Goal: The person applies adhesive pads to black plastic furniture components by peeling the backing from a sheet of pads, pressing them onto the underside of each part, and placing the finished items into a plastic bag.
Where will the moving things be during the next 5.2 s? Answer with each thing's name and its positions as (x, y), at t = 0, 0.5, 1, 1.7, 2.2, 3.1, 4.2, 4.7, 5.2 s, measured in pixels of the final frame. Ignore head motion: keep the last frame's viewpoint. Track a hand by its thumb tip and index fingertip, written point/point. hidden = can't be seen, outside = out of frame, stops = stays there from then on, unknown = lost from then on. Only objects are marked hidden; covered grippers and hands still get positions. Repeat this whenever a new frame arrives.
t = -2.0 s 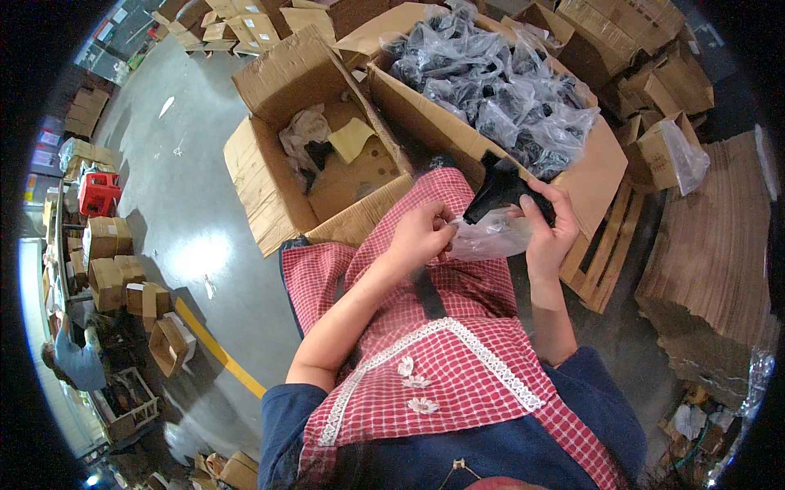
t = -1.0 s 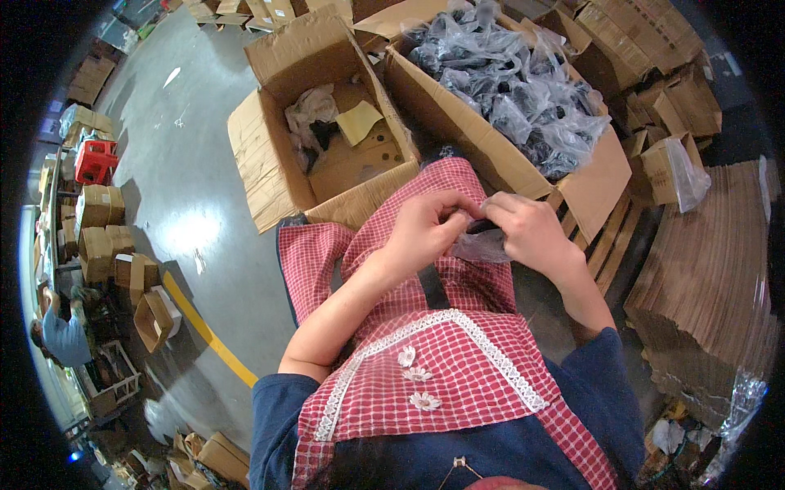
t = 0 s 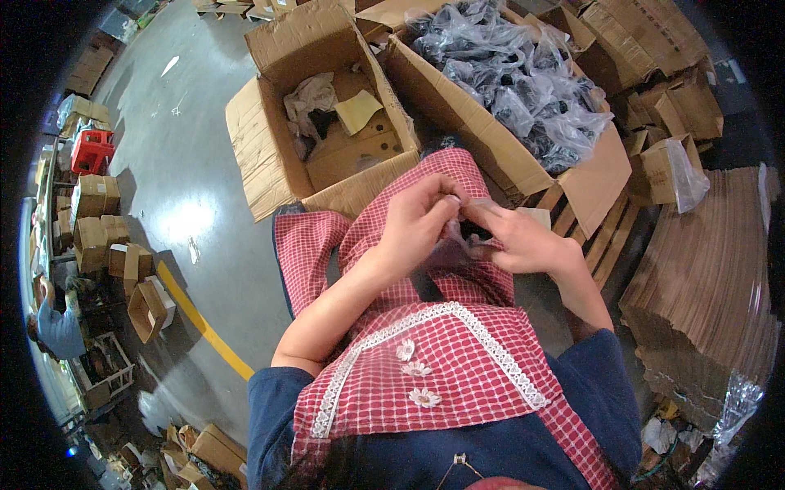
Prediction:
stack of black plastic furniture legs: (466, 240) (480, 216) (472, 237) (507, 120) (592, 119) hidden hidden hidden hidden
clear plastic bag: (459, 243) (480, 212) (469, 243) (517, 112) (600, 114) (539, 51) hidden hidden hidden
crumpled clear plastic bag: (367, 162) (367, 162) (367, 162) (367, 162) (367, 162) (367, 162) (348, 170) (315, 114) (285, 78)
bunch of black plastic furniture legs: hidden hidden hidden hidden hidden hidden (363, 173) (330, 153) (332, 163)
left hand: (454, 200)/(461, 197) (430, 197)/(440, 192) (461, 224)/(466, 209) (365, 193)/(367, 189) (350, 221)/(352, 215) (339, 200)/(341, 195) (340, 181)/(338, 179) (322, 158)/(317, 152) (315, 150)/(311, 148)
right hand: (483, 249)/(461, 216) (529, 220)/(525, 209) (474, 240)/(461, 193) (540, 116)/(540, 106) (614, 110)/(615, 111) (555, 72)/(549, 67) (390, 174)/(391, 174) (361, 104)/(362, 97) (377, 150)/(380, 140)

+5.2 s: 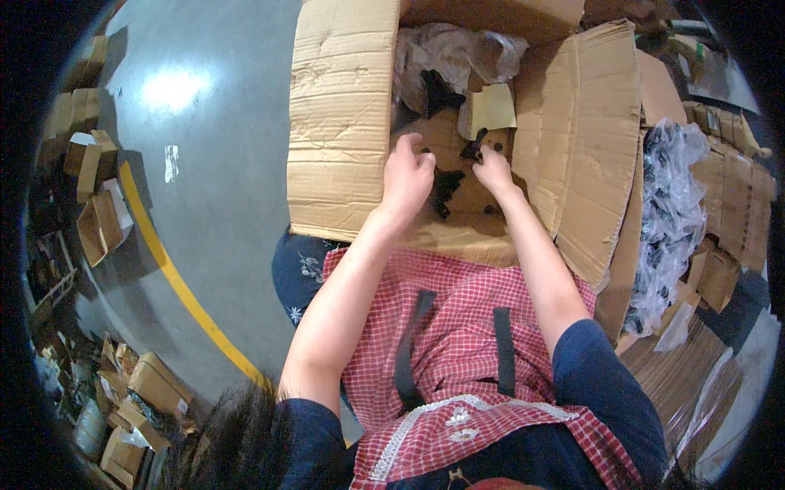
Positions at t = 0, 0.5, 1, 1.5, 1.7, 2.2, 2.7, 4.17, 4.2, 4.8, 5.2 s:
bunch of black plastic furniture legs: (443, 187) (432, 181) (432, 173) (485, 172) (489, 176) (501, 161) (535, 175) (519, 172) (519, 172) (520, 177) (517, 182)
left hand: (428, 154)/(418, 140) (409, 130)/(406, 117) (368, 117)/(367, 108) (468, 172)/(468, 153) (486, 212)/(486, 179) (473, 197)/(481, 166) (485, 203)/(502, 196) (481, 219)/(495, 209) (481, 218)/(497, 207) (467, 182)/(488, 180) (466, 177)/(488, 174)
right hand: (475, 164)/(482, 151) (447, 204)/(445, 172) (443, 197)/(442, 176) (512, 187)/(490, 172) (514, 194)/(493, 181) (507, 159)/(500, 149) (539, 172)/(538, 136) (537, 168)/(523, 143) (539, 168)/(525, 145) (538, 167)/(524, 143) (533, 164)/(519, 152)

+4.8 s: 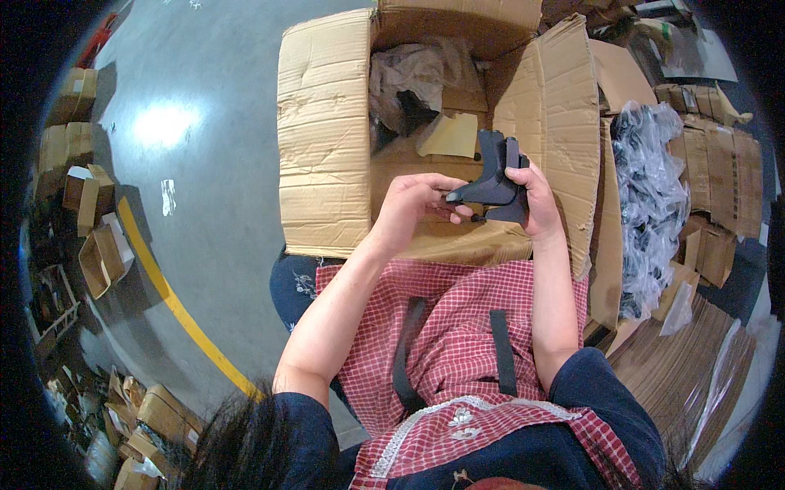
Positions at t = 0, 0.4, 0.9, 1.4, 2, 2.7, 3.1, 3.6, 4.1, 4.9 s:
bunch of black plastic furniture legs: (494, 180) (493, 186) (490, 187) (498, 192) (436, 144) (516, 236) (514, 250) (500, 238) (504, 225) (514, 226)
black three-pronged plastic leg: hidden hidden hidden (432, 186) (404, 191) hidden hidden hidden (406, 207) (406, 207)
black three-pronged plastic leg: (383, 135) (383, 135) (383, 135) (383, 135) (397, 142) (461, 190) (464, 202) (462, 203) (458, 197) (441, 168)
left hand: (444, 191)/(465, 187) (443, 186)/(464, 181) (449, 188)/(454, 178) (422, 186)/(419, 180) (416, 221)/(411, 210) (441, 185)/(451, 176) (456, 199)/(482, 180) (456, 201)/(476, 181) (459, 224)/(475, 196) (449, 173)/(448, 172)
right hand: (510, 169)/(496, 149) (507, 167)/(493, 158) (500, 168)/(487, 156) (501, 165)/(494, 159) (405, 156)/(397, 138) (504, 222)/(498, 197) (500, 248)/(498, 212) (492, 245)/(488, 209) (494, 226)/(497, 199) (507, 203)/(502, 185)

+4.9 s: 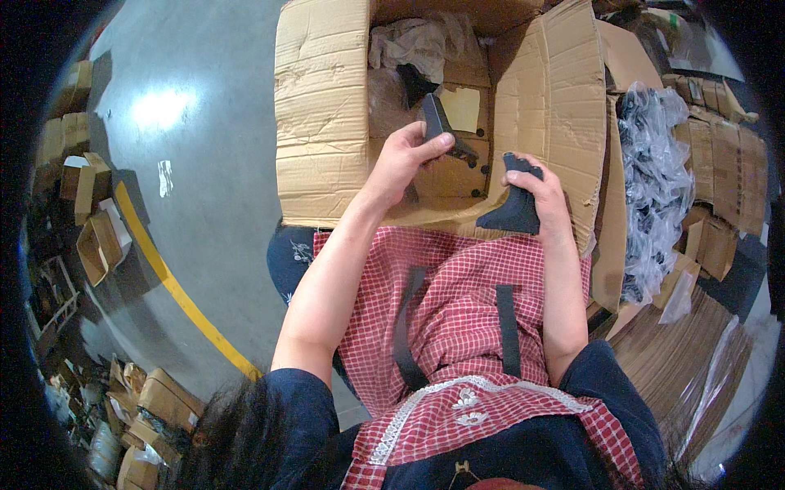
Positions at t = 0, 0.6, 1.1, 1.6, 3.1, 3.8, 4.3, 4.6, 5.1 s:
bunch of black plastic furniture legs: (516, 198) (503, 187) (493, 189) (491, 194) (484, 210) (494, 195) (492, 189) (436, 123) (340, 85)
black three-pronged plastic leg: hidden hidden hidden hidden hidden hidden hidden (521, 175) (403, 164)
left hand: (451, 142)/(450, 143) (488, 196)/(495, 194) (487, 193)/(495, 199) (478, 239)/(489, 204) (472, 199)/(473, 196) (477, 200)/(481, 212) (474, 188)/(477, 202) (429, 144)/(434, 153) (344, 102)/(360, 99)
right hand: (510, 174)/(504, 157) (504, 162)/(503, 143) (492, 164)/(489, 148) (483, 172)/(484, 156) (475, 180)/(467, 174) (490, 168)/(491, 151) (501, 152)/(490, 144) (538, 142)/(534, 141) (418, 119)/(418, 107)

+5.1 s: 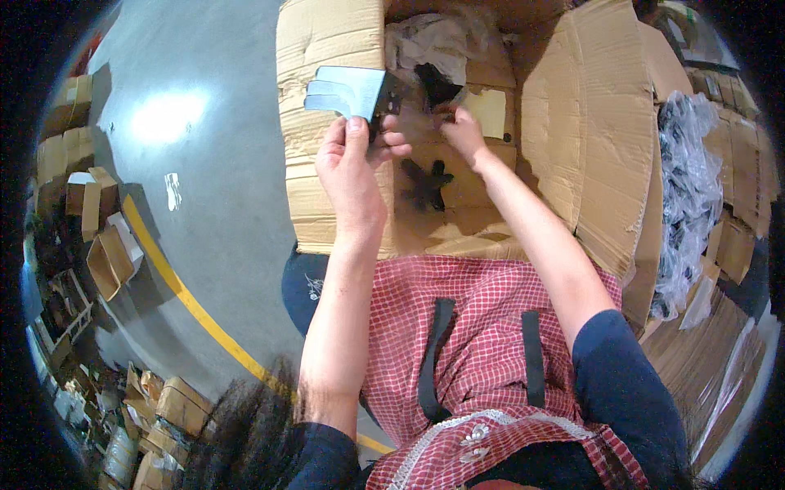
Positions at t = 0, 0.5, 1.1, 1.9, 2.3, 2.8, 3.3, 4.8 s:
bunch of black plastic furniture legs: (351, 94) (356, 93) (430, 95) (486, 126) (506, 148) (428, 116) (417, 110) (491, 428)
black three-pronged plastic leg: (437, 85) (435, 84) (533, 111) hidden hidden hidden hidden hidden
yellow-backed sticker sheet: (487, 111) (487, 111) (487, 111) (487, 111) (487, 111) (487, 111) (468, 153) (551, 483)
left hand: (356, 116)/(376, 111) (372, 114)/(387, 111) (434, 130)/(445, 127) (478, 164)/(489, 167) (496, 175)/(503, 169) (440, 156)/(431, 151) (429, 142)/(427, 134) (494, 445)/(494, 430)
right hand: (439, 124)/(439, 111) (442, 95)/(459, 97) (557, 131)/(534, 114) (530, 131)/(515, 128) (506, 136)/(492, 133) (511, 112)/(516, 103) (487, 149)/(487, 143) (527, 418)/(523, 396)

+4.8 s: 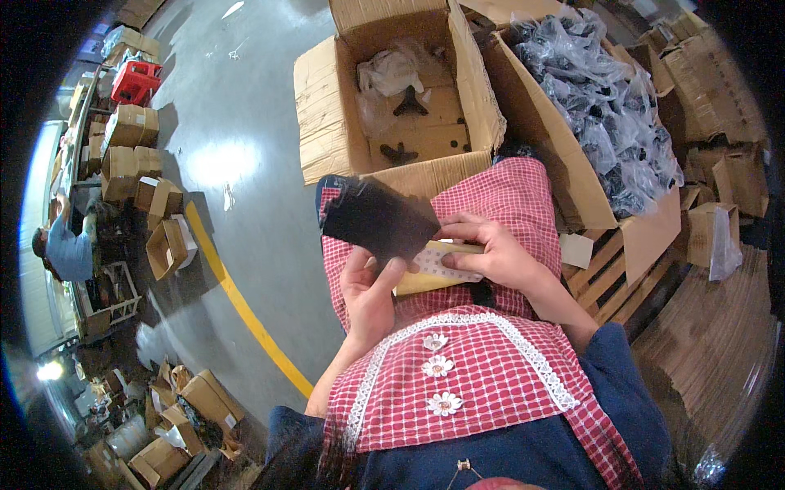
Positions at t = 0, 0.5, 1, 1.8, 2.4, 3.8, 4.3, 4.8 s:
bunch of black plastic furniture legs: (378, 220) (383, 222) (402, 227) (419, 227) (437, 229) (433, 230) (417, 224) (406, 223)
yellow-backed sticker sheet: (437, 267) (451, 268) (461, 275) (447, 291) (437, 308) (413, 327) (403, 325) (422, 327)
small round white sticker: hidden hidden hidden hidden (468, 244) hidden (451, 230) (442, 227)
small round white sticker: hidden hidden hidden hidden hidden (450, 238) (430, 228) (420, 228)
left hand: (397, 261)/(389, 235) (400, 261)/(391, 235) (419, 270)/(413, 252) (431, 266)/(425, 256) (442, 272)/(433, 264) (443, 267)/(434, 265) (423, 262)/(422, 256) (416, 264)/(412, 254)
right hand: (449, 263)/(435, 234) (465, 264)/(461, 231) (475, 255)/(473, 240) (485, 248)/(485, 241) (470, 226)/(470, 214) (460, 234)/(449, 220) (472, 275)/(470, 244) (478, 266)/(474, 234)

